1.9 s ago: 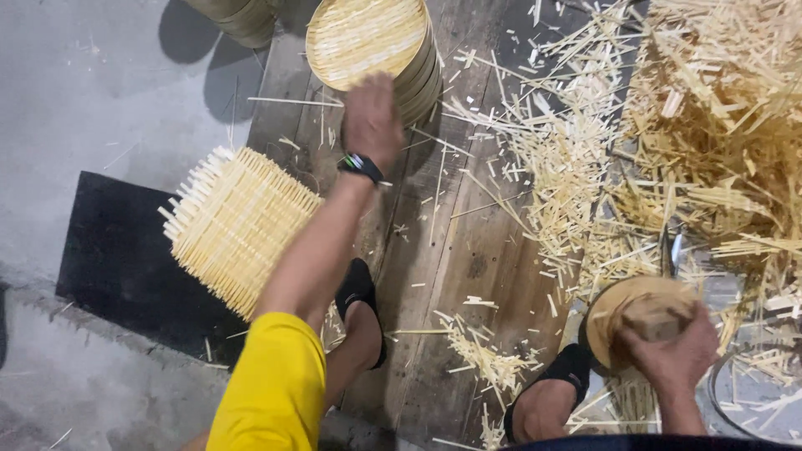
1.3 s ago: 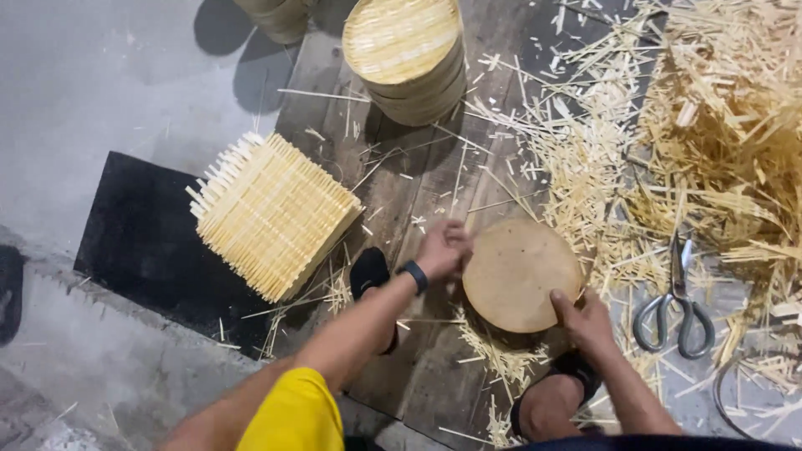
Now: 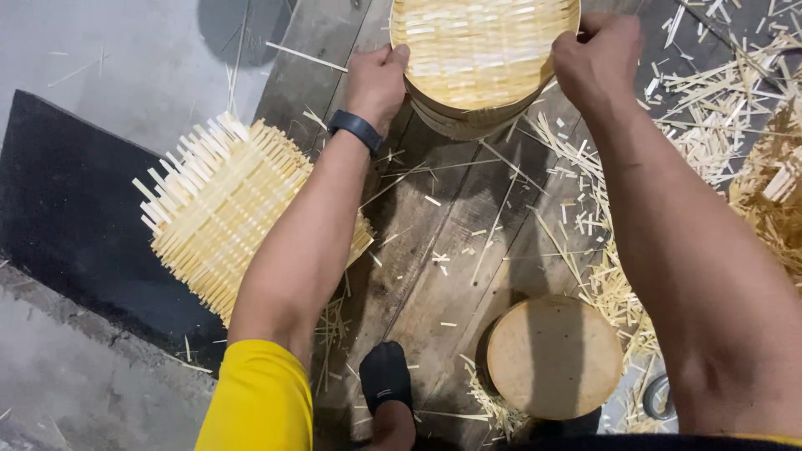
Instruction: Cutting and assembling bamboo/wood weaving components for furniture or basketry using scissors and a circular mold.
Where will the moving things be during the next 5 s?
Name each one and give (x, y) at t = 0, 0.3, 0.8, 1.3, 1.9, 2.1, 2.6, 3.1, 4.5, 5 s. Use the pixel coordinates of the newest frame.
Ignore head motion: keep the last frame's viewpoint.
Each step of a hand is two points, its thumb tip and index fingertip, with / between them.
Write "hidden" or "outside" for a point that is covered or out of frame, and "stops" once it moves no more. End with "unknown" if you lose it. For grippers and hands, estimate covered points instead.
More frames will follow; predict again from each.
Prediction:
round woven bamboo tray: (484, 38) (488, 38) (495, 36) (494, 33) (516, 26) stops
woven bamboo mat: (244, 213) (244, 213) (244, 213) (244, 213) (244, 213) (285, 207) (453, 276) (568, 309) (567, 320) (567, 320)
left hand: (405, 49)/(402, 55) (403, 37)/(403, 45) (406, 27)/(415, 29) (412, 24)/(414, 29) (347, 216)/(334, 167) (341, 277)/(313, 240) (471, 359)/(470, 362) (510, 295)/(487, 262) (668, 416)/(696, 396) outside
right hand: (571, 39)/(567, 27) (583, 33)/(575, 26) (579, 42)/(578, 37) (573, 40)/(570, 40) (703, 366)/(699, 347) outside (662, 450)/(639, 425) (611, 354)/(617, 351) outside outside

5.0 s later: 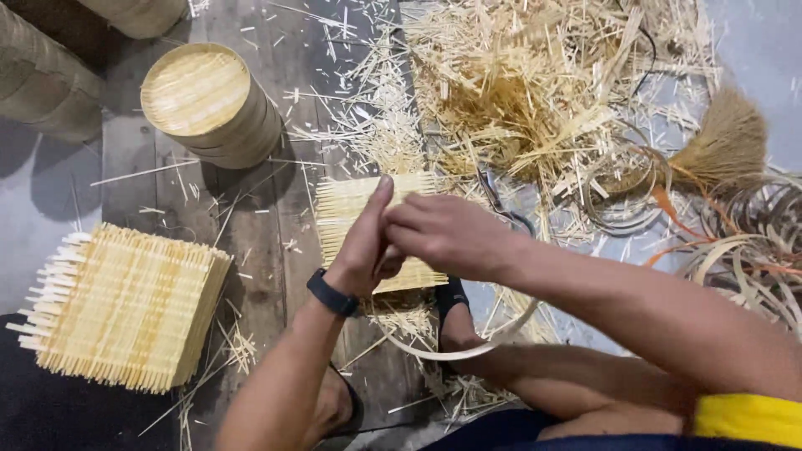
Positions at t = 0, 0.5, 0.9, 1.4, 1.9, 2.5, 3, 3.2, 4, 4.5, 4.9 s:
woven bamboo mat: (376, 232) (376, 232) (376, 232) (376, 232) (376, 232) (376, 232) (376, 232) (376, 232) (382, 207) (377, 240) (378, 248)
thin bamboo hoop: (451, 286) (410, 249) (397, 244) (364, 213) (371, 217) (375, 230) (379, 240) (381, 241) (381, 219) (377, 240) (378, 248)
left hand: (381, 186)/(394, 236) (332, 206)/(346, 230) (323, 198)/(323, 221) (302, 212)/(305, 213) (323, 227)/(317, 222) (328, 244)/(321, 237) (331, 247)/(326, 244) (332, 246)/(327, 243) (365, 187)/(366, 187) (362, 182)/(365, 185) (358, 198)/(352, 205)
right hand: (404, 243)/(404, 234) (412, 186)/(413, 180) (453, 179)/(449, 209) (414, 201)/(419, 199) (414, 205)/(420, 200) (418, 212)/(423, 209) (422, 222)/(428, 218) (422, 220)/(428, 219) (363, 267)/(353, 243) (374, 184)/(372, 185) (384, 190)/(385, 194)

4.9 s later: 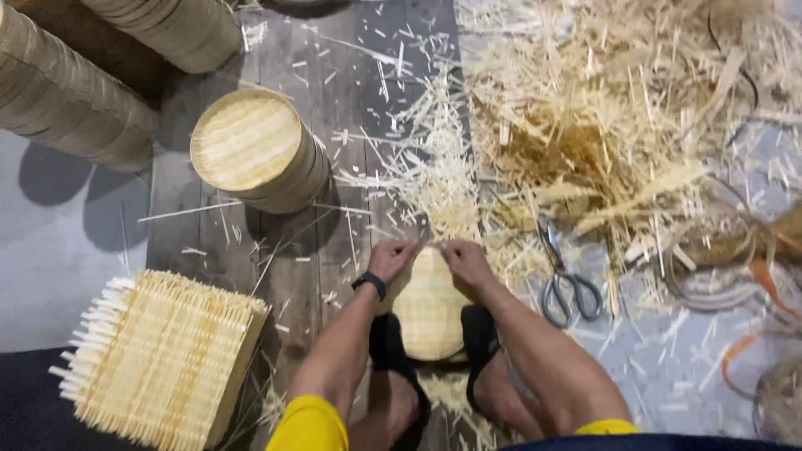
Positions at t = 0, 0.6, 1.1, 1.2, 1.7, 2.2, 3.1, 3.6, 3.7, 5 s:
round wooden mold with handle: hidden (434, 277) (432, 289) (436, 292) (448, 283) (453, 284) (446, 287) (455, 296) (456, 294) (450, 299)
woven bamboo mat: (430, 304) (450, 286) (446, 292) (448, 294) (455, 281) (459, 283) (446, 284) (454, 294) stops
thin bamboo hoop: (430, 304) (435, 282) (432, 292) (436, 295) (447, 283) (452, 284) (446, 287) (453, 297) (454, 294) (448, 299)
large metal scissors: (561, 273) (567, 259) (555, 275) (557, 284) (538, 305) (515, 278) (510, 273) (506, 273) (501, 268) (504, 264)
left hand: (415, 248)/(408, 252) (405, 318)/(423, 298) (461, 299)/(412, 277) (461, 302)/(428, 270) (472, 293)/(420, 255) (470, 314)/(440, 253) (477, 310)/(432, 261) (461, 321)/(431, 264) (459, 326)/(439, 266) (464, 329)/(437, 265)
right hand: (444, 246)/(444, 248) (584, 299)/(587, 296) (561, 315)/(574, 292) (557, 321)/(577, 301) (535, 320)/(553, 304) (534, 295)/(545, 284) (524, 284)/(538, 276) (517, 285)/(533, 273) (509, 283)/(529, 266) (511, 282)/(535, 259)

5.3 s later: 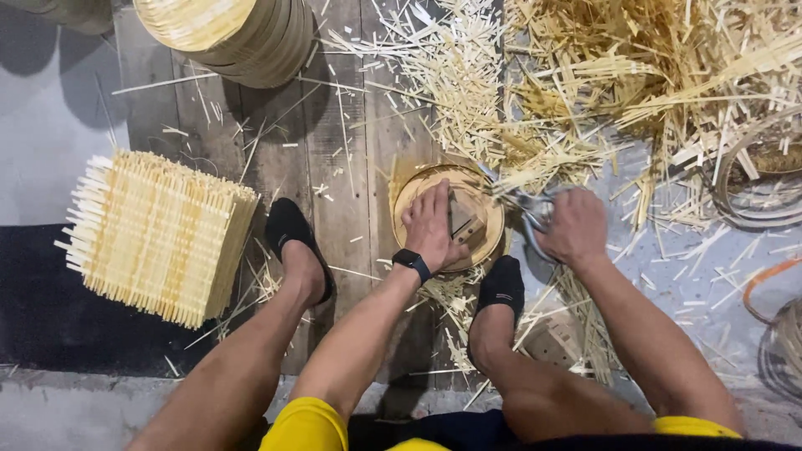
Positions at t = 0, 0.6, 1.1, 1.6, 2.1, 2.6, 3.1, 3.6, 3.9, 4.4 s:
round wooden mold with handle: (451, 217) (448, 220) (450, 222) (449, 224) (447, 224) (454, 234) (456, 241) (455, 234) (456, 218) (457, 236)
thin bamboo hoop: (449, 217) (447, 220) (450, 222) (449, 224) (446, 224) (454, 232) (456, 238) (455, 235) (456, 218) (456, 236)
large metal scissors: (520, 200) (508, 194) (529, 201) (524, 195) (553, 197) (596, 177) stops
left hand: (465, 248)/(441, 178) (474, 253)/(474, 191) (460, 254)/(468, 194) (441, 242)/(482, 212) (452, 251)/(474, 221) (440, 171)/(437, 164) (451, 181)/(447, 184) (408, 224)/(403, 222) (431, 251)/(434, 250) (413, 238)/(415, 230)
right hand: (529, 218)/(556, 201) (529, 214)/(552, 199) (552, 217)/(561, 200) (533, 214)/(557, 195) (558, 196)/(570, 188) (530, 219)/(543, 204) (503, 221)/(510, 222) (506, 237)/(508, 238) (496, 249)/(497, 254) (457, 272)/(508, 191)

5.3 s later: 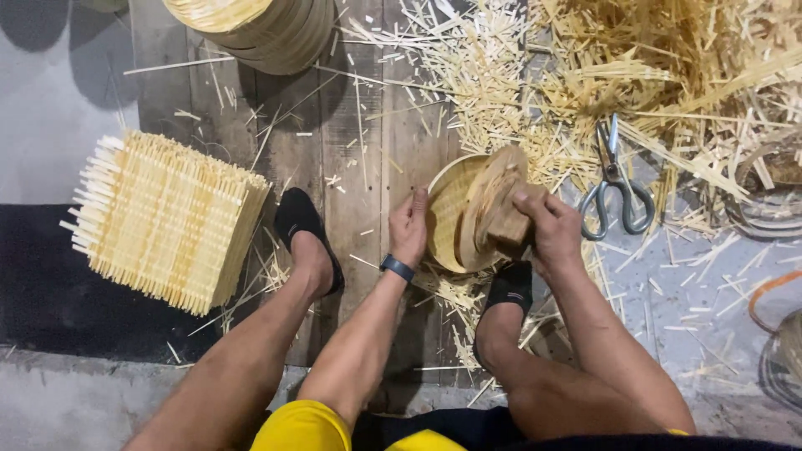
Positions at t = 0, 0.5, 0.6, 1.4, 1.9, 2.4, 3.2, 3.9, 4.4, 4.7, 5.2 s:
round wooden mold with handle: (494, 208) (599, 205) (590, 220) (601, 232) (601, 226) (564, 205) (462, 192) hidden hidden hidden hidden
woven bamboo mat: (451, 215) (442, 201) (441, 207) outside outside outside stops
thin bamboo hoop: (466, 213) (442, 201) (441, 207) outside outside outside stops
large metal scissors: (613, 178) (613, 178) (613, 178) (613, 178) (613, 178) (613, 178) (613, 178) (613, 178) (613, 178) (651, 183) (666, 183)
woven bamboo mat with long white strips: (168, 220) (168, 220) (168, 220) (168, 220) (168, 220) (168, 220) (174, 223) (433, 184) (442, 178) (442, 181) (460, 187)
left hand: (421, 192)/(428, 191) (425, 196)/(423, 175) (489, 224)/(463, 198) (283, 66)/(289, 42) (238, 43)/(232, 17) (426, 151)/(409, 127) (233, 243)/(207, 233) (441, 265)/(441, 256) (385, 190)/(378, 191) (391, 194)/(373, 182) (325, 211)/(299, 202)
right hand: (523, 196)/(517, 193) (617, 203)/(625, 195) (594, 217)/(617, 209) (592, 228)/(627, 225) (590, 224)/(628, 220) (612, 206)/(598, 183) (505, 216)/(499, 222) (494, 194)/(503, 189) (498, 191)/(509, 178) (639, 199)/(656, 191) (788, 216)/outside

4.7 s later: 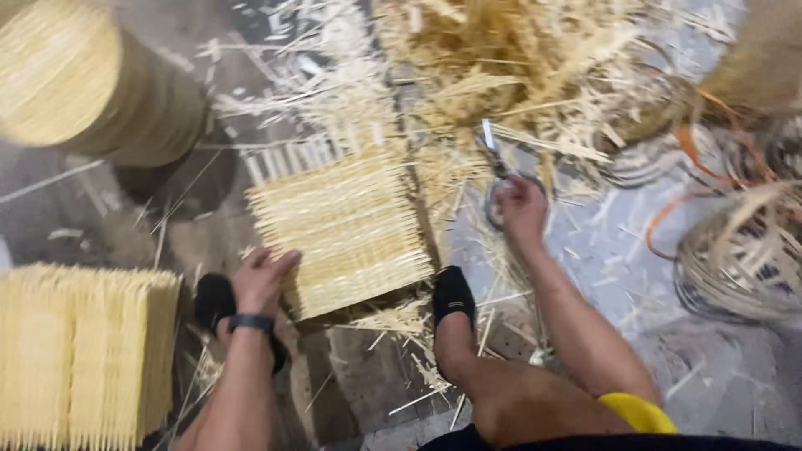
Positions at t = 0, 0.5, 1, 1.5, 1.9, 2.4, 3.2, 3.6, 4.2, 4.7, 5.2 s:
large metal scissors: (501, 175) (517, 171) stops
woven bamboo mat with long white strips: (338, 228) (355, 227) stops
thin bamboo hoop: hidden (666, 116) (713, 158) (698, 192) (454, 228) (423, 391) (362, 301) (352, 292) (347, 246) (345, 245) (352, 248)
small bunch of bamboo hoops: (639, 135) (639, 135) (692, 174) (613, 245) stops
left hand: (293, 255)/(274, 250) (232, 294)/(203, 294) (213, 301)/(190, 302) (278, 253)/(255, 236) (329, 245)/(363, 233) (306, 234)/(342, 307) (266, 261)/(289, 274) (266, 249)/(271, 275) (292, 262)/(285, 255) (291, 259)/(286, 256) (299, 261)/(291, 258)
right hand: (501, 190)/(511, 180) (609, 168)/(651, 123) (666, 207)/(663, 211) (709, 245)/(705, 257) (578, 177)/(539, 209) (355, 314)/(351, 301) (430, 214)/(405, 210) (402, 218)/(394, 210) (399, 216)/(399, 200) (395, 214)/(399, 203) (403, 223)/(408, 216)

